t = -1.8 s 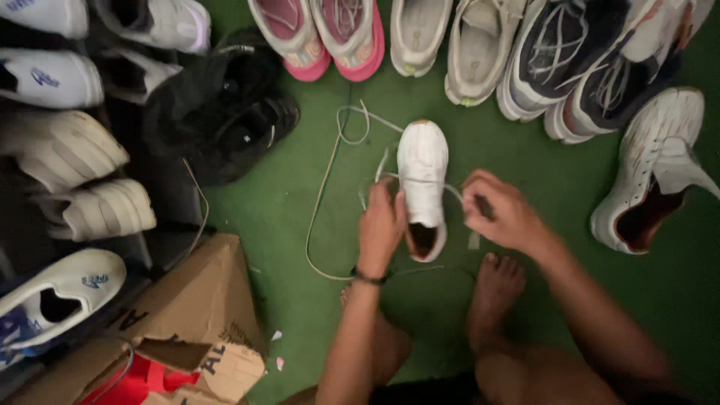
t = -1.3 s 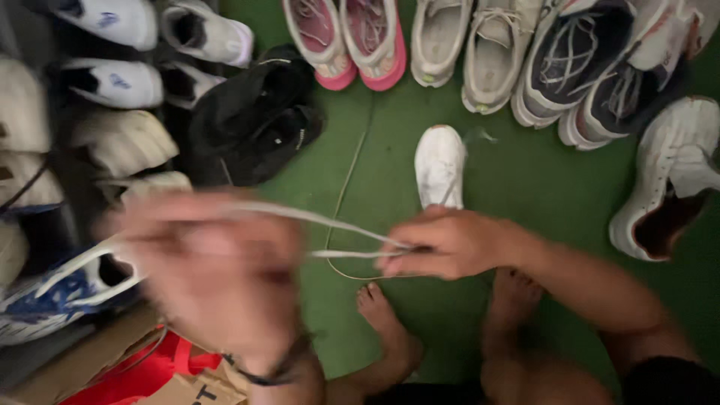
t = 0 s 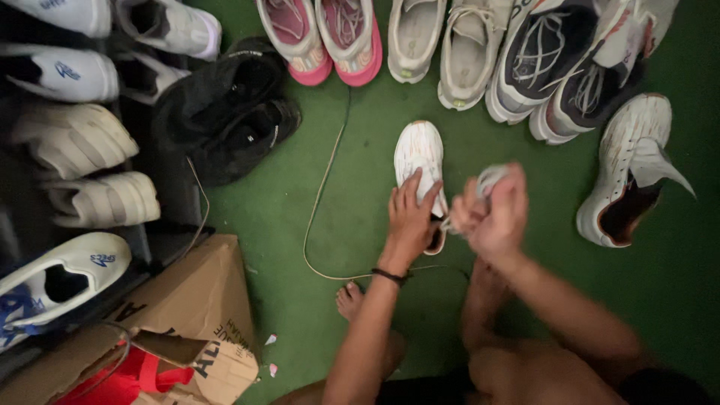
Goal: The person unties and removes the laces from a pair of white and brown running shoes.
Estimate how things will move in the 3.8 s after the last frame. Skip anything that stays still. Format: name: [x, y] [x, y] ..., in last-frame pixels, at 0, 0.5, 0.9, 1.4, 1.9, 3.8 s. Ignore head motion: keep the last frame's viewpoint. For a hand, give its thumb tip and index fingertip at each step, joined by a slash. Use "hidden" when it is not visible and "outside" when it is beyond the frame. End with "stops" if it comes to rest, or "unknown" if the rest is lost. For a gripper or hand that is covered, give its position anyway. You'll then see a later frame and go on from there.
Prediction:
white sneaker with orange lining: [420, 180] [417, 179] [421, 187] [521, 205] [590, 229] hidden
white sneaker with orange lining and loose tongue: [626, 169] [626, 169] [626, 169] [605, 187] [671, 205] hidden
left hand: [438, 228]/[441, 188] [413, 204]/[427, 188] [433, 227]/[403, 194] [521, 246]/[501, 209] [532, 274]/[540, 256] [319, 308]/[305, 294]
right hand: [510, 190]/[492, 199] [406, 220]/[406, 210] [562, 207]/[574, 223] [573, 234]/[585, 223] [614, 265]/[628, 257] outside

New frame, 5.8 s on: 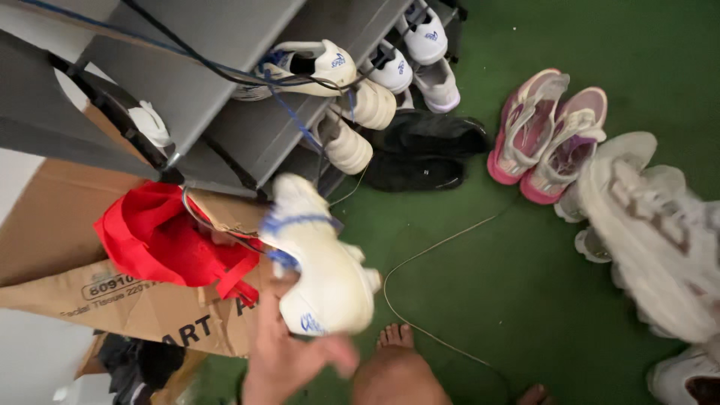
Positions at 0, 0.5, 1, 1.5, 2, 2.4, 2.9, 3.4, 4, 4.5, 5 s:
white shoe with blue laces: [315, 259] [267, 125] [287, 133] [287, 133] hidden hidden hidden hidden hidden hidden hidden
white and brown running shoe: [675, 214] [614, 297] [520, 266] [513, 270] [521, 268] [524, 267] [518, 271] [513, 279] [492, 287] [537, 273] [565, 276]
white and brown running shoe: [641, 247] [553, 282] [522, 250] [549, 234] stops
white flat shoelace: hidden [611, 292] [545, 269] [526, 267] [539, 277] [541, 276] [552, 291] [546, 287] [600, 287] [566, 288] [611, 283]
left hand: [345, 355]/[306, 286] [293, 140]/[249, 120] [499, 274]/[506, 256] [501, 290]/[503, 272] [516, 301]/[534, 286] [524, 301]/[528, 297] [544, 284]/[539, 288] [525, 301]/[535, 300] [603, 280]/[619, 270] [525, 293]/[524, 292] [533, 335]/[537, 335]
right hand: [386, 366]/[387, 333] [558, 351]/[592, 346] [478, 328]/[479, 311] [512, 312]/[517, 304] [529, 312]/[526, 306] [530, 317]/[531, 307] [520, 324]/[525, 318] [523, 322]/[526, 315] [513, 331]/[517, 328] [556, 318]/[563, 304] [580, 327]/[592, 320]

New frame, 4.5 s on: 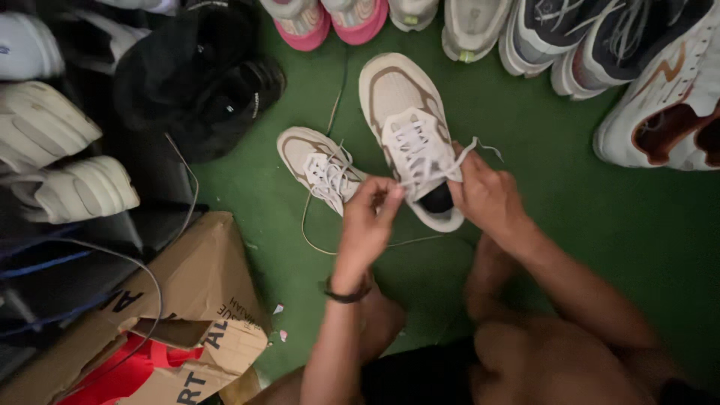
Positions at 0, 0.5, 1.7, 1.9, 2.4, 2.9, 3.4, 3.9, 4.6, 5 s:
white and brown running shoe: [411, 141] [443, 119] [408, 172] [400, 177] [404, 165] [399, 164] [403, 163] [417, 151] [429, 140] [433, 142]
white flat shoelace: [423, 166] [442, 155] [422, 180] [408, 177] [423, 164] [406, 167] [415, 182] [419, 162] [424, 159] [416, 157]
left hand: [393, 195]/[394, 192] [392, 277]/[401, 268] [383, 200]/[401, 203] [324, 189]/[337, 206] [424, 150]/[403, 151] [401, 195]/[398, 197] [389, 193]/[398, 219] [398, 185]/[385, 170] [372, 185]/[375, 210] [368, 158]/[363, 139]
right hand: [455, 178]/[456, 156] [486, 167]/[494, 152] [451, 203]/[455, 185] [445, 206]/[447, 191] [443, 202]/[444, 179] [445, 201]/[447, 181] [459, 187]/[457, 170] [460, 188]/[461, 174] [472, 172]/[473, 155] [477, 179]/[479, 165]

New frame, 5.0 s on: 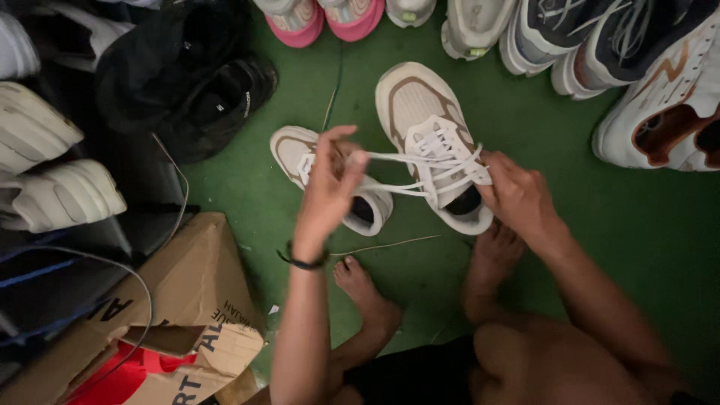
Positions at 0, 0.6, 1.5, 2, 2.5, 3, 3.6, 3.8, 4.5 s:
white and brown running shoe: [433, 146] [433, 146] [448, 136] [428, 147] [419, 164] [421, 163] [421, 171] [421, 176] [421, 182]
white flat shoelace: [419, 166] [435, 159] [443, 156] [430, 145] [420, 169] [425, 163] [425, 166] [433, 168] [435, 179]
left hand: [368, 166]/[363, 145] [430, 196]/[421, 186] [362, 202]/[358, 209] [450, 182]/[440, 177] [414, 171]/[413, 185] [422, 183]/[426, 174] [425, 190]/[420, 172] [428, 183]/[424, 174] [449, 190]/[438, 189]
right hand: [478, 184]/[480, 169] [478, 188]/[478, 169] [493, 178]/[496, 158] [470, 197]/[472, 173] [459, 202]/[460, 183] [461, 202]/[460, 179] [458, 207]/[460, 185] [457, 209]/[459, 186] [462, 212]/[465, 197]

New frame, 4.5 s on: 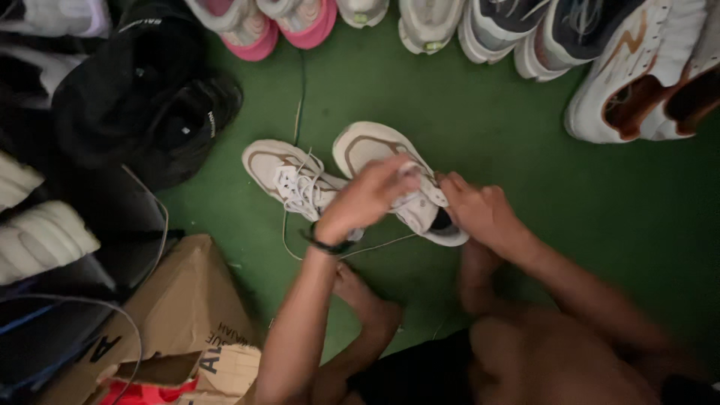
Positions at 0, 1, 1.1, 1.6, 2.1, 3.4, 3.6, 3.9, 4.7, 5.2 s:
white and brown running shoe: [399, 182] [403, 171] [406, 173] [410, 171] [410, 162] [400, 170] [407, 168] [420, 166] stops
white flat shoelace: [409, 180] [412, 184] [405, 179] [387, 147] [365, 131] [395, 167] [427, 156] [441, 149] [457, 147] [428, 156]
left hand: [424, 190]/[413, 190] [409, 185]/[408, 191] [390, 178]/[391, 195] [429, 176]/[432, 172] [292, 68]/[295, 72] [407, 199]/[373, 179] [405, 200]/[372, 177] [417, 198]/[393, 174] [422, 188]/[401, 176] [417, 182]/[404, 167]
right hand: [443, 209]/[445, 193] [456, 187]/[447, 175] [454, 189]/[448, 178] [455, 187]/[449, 174] [460, 188]/[455, 180] [428, 168]/[427, 159] [497, 120]/[501, 110] [509, 98]/[513, 95] [616, 94]/[627, 57] [444, 198]/[454, 162]

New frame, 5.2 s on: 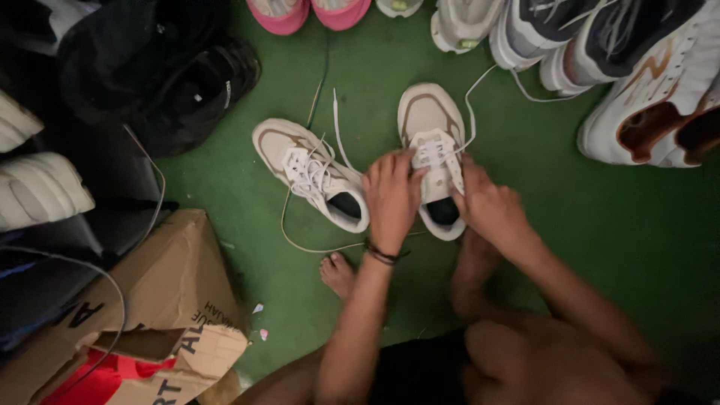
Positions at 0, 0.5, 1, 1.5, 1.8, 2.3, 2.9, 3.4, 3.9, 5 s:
white and brown running shoe: [433, 160] [431, 158] [433, 157] [438, 161] [435, 160] [443, 169] [440, 173] [471, 150] [439, 150] [421, 170]
white flat shoelace: [441, 153] [437, 158] [444, 159] [449, 170] [435, 178] [439, 194] [437, 181] [418, 142] [465, 138] [446, 148]
left hand: [427, 177]/[416, 161] [422, 179]/[412, 168] [424, 176]/[423, 185] [424, 181]/[417, 201] [391, 178]/[400, 200] [374, 223]/[366, 236] [380, 197]/[372, 171] [226, 175]/[239, 192] [437, 162]/[442, 151] [432, 168]/[426, 165]
right hand: [451, 197]/[464, 163] [458, 197]/[464, 163] [471, 199]/[474, 161] [489, 200]/[486, 162] [493, 191]/[486, 157] [499, 197]/[489, 168] [484, 201]/[482, 179] [509, 200]/[510, 167] [478, 196]/[481, 164] [459, 203]/[458, 174]

